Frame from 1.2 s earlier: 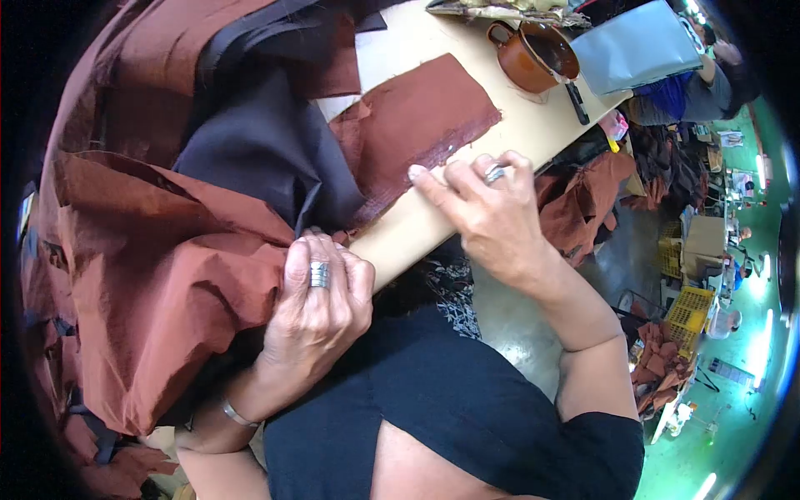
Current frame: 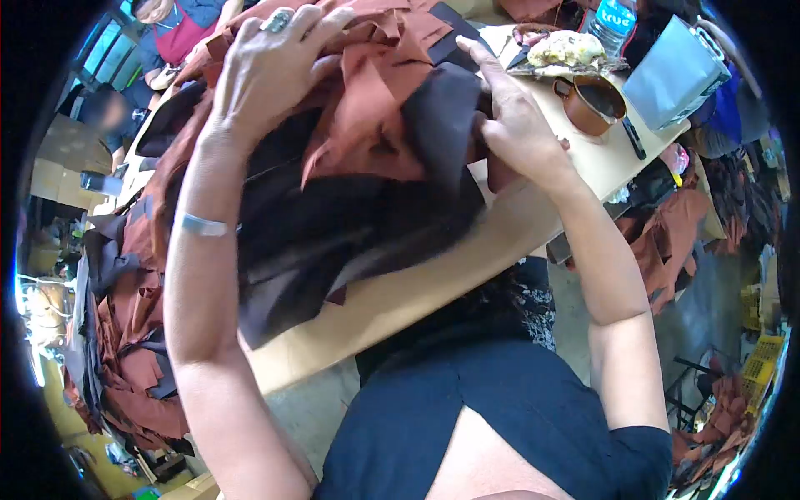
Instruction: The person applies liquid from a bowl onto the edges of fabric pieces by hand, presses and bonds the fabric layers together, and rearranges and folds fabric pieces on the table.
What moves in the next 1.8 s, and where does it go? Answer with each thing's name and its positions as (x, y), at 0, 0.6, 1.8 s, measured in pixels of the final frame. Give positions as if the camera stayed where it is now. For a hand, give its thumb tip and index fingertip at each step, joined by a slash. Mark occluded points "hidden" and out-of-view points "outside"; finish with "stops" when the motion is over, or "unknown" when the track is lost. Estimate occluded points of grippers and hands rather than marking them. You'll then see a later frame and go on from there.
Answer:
large rust-brown fabric piece: (369, 100) (342, 171) (424, 333)
black fabric piece: (350, 225) (410, 235) (365, 241)
left hand: (325, 46)/(341, 9) (385, 322)/(396, 317) (437, 429)/(447, 391)
right hand: (476, 114)/(466, 43) (479, 92)/(480, 36) (546, 156)/(547, 128)

